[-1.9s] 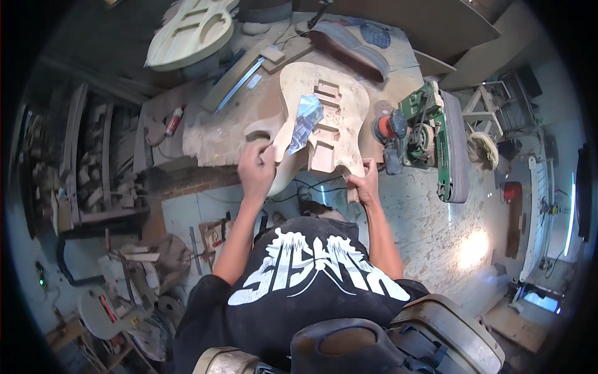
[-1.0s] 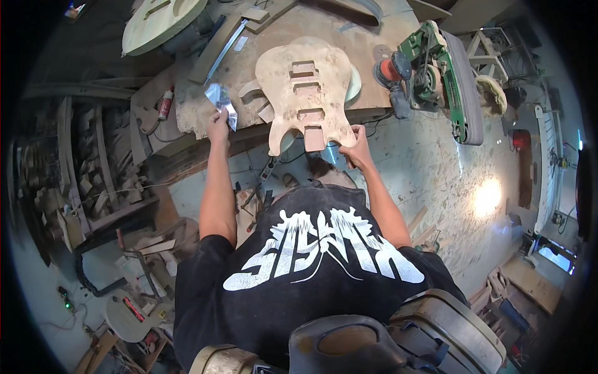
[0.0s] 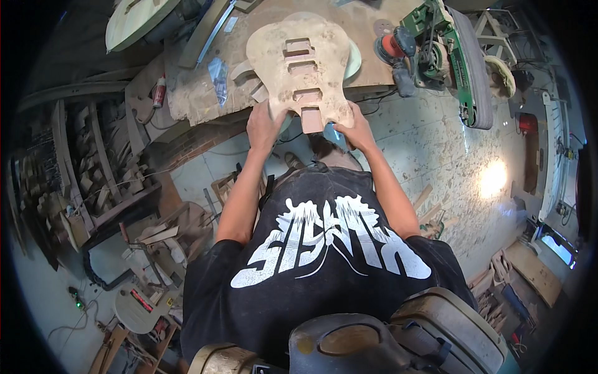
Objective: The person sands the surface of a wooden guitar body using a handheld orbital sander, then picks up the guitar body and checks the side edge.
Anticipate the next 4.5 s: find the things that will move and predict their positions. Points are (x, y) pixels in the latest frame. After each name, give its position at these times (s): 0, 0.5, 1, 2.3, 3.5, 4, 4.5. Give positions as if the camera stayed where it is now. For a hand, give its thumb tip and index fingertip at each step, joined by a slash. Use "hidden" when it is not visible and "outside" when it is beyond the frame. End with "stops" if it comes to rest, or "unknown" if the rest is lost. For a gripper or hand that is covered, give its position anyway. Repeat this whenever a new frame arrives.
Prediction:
burl wood guitar body with routed cavities: (301, 69) (301, 67) (300, 68) (298, 71) (305, 55) (305, 59) (300, 69)
left hand: (285, 111)/(268, 99) (284, 110)/(267, 99) (279, 109)/(269, 106) (282, 97)/(268, 104) (270, 93)/(278, 97) (272, 98)/(279, 103) (268, 114)/(275, 115)
right hand: (334, 127)/(346, 102) (336, 126)/(345, 108) (342, 118)/(344, 111) (328, 101)/(340, 113) (349, 76)/(355, 86) (352, 80)/(349, 89) (331, 119)/(332, 98)

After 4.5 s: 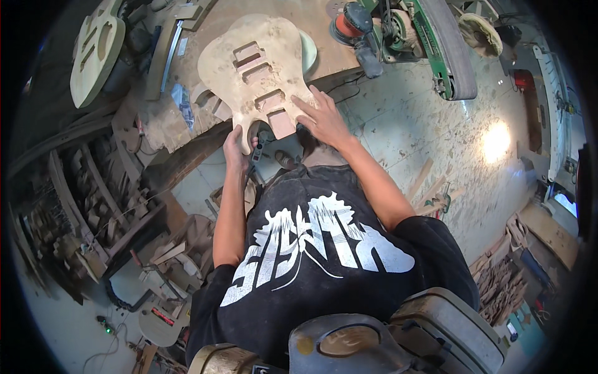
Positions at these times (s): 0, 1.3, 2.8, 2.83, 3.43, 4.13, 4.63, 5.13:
orange and black orbital sander: (353, 26) (353, 26) (340, 49) (338, 49) (304, 72) (287, 50) (287, 38) (283, 77)
left hand: (237, 126)/(246, 124) (238, 131)/(246, 131) (280, 111)/(263, 91) (283, 108)/(267, 88) (256, 123)/(235, 113) (264, 125)/(241, 116) (264, 128)/(242, 118) unknown
right hand: (298, 118)/(294, 97) (288, 99)/(294, 66) (339, 42)/(341, 8) (338, 44)/(339, 10) (305, 71)/(295, 40) (284, 47)/(277, 21) (283, 36)/(278, 10) (287, 79)/(274, 54)

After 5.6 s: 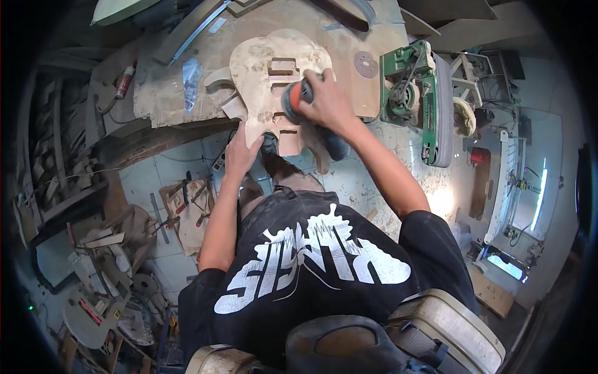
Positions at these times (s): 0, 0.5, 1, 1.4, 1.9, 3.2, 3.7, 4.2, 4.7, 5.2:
burl wood guitar body with routed cavities: (280, 91) (280, 88) (281, 87) (281, 91) (281, 94) (281, 92) (284, 90) (284, 99) (282, 103) (284, 97)
orange and black orbital sander: (301, 98) (280, 104) (295, 105) (262, 77) (261, 56) (254, 53) (274, 41) (263, 76) (274, 84) (259, 64)
left hand: (262, 137)/(243, 120) (263, 135)/(246, 121) (264, 134)/(248, 119) (263, 135)/(244, 119) (263, 140)/(243, 122) (267, 137)/(247, 120) (268, 137)/(248, 120) (262, 151)/(243, 129) stops
right hand: (304, 100)/(309, 71) (285, 106)/(291, 79) (297, 106)/(304, 77) (259, 73)/(257, 49) (261, 54)/(254, 30) (249, 53)/(237, 30) (269, 35)/(262, 14) (267, 82)/(257, 57) (279, 88)/(272, 59) (256, 64)/(246, 41)

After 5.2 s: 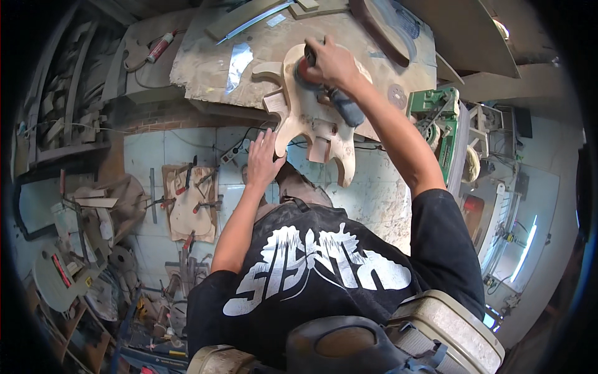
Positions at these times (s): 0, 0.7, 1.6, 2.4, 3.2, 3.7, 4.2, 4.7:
burl wood guitar body with routed cavities: (320, 107) (321, 100) (319, 106) (318, 105) (312, 104) (304, 111) (309, 116) hidden
orange and black orbital sander: (311, 69) (342, 54) (339, 44) (366, 61) (401, 155) (395, 166) (378, 129) (379, 103)
left hand: (283, 155)/(273, 130) (282, 157)/(272, 133) (277, 162)/(268, 137) (269, 162)/(266, 135) (302, 103)/(268, 74) (295, 97)/(316, 66) (322, 99)/(327, 79) unknown
right hand: (309, 68)/(306, 44) (340, 44)/(352, 24) (334, 35)/(337, 13) (367, 53)/(370, 35) (400, 160)/(421, 146) (394, 172)/(413, 158) (379, 134)/(392, 118) (381, 105)/(394, 87)

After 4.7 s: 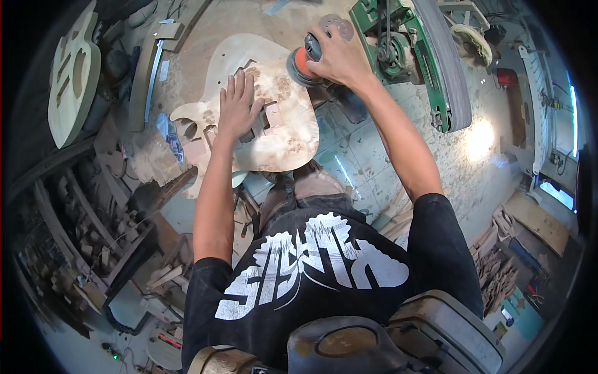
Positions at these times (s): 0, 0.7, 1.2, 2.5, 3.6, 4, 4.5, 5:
orange and black orbital sander: (307, 63) (303, 82) (318, 83) (312, 133) (285, 99) (294, 122) (288, 96) (310, 96)
right hand: (311, 63)/(311, 31) (310, 80)/(309, 48) (322, 90)/(322, 61) (319, 142)/(324, 110) (296, 99)/(288, 68) (308, 129)/(290, 103) (303, 98)/(280, 73) (322, 103)/(313, 71)

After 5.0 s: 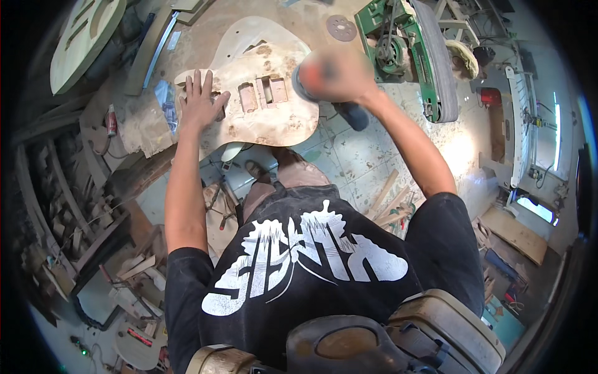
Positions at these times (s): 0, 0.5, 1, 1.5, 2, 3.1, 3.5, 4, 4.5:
orange and black orbital sander: (315, 79) (316, 79) (317, 69) (306, 91) (307, 127) (262, 122) (271, 128) (272, 121) (364, 128)
right hand: (325, 86)/(320, 57) (324, 84)/(324, 56) (323, 72)/(323, 44) (315, 97)/(309, 69) (315, 143)/(307, 120) (283, 129)/(260, 116) (288, 143)/(264, 126) (289, 129)/(270, 104) (368, 132)/(383, 102)

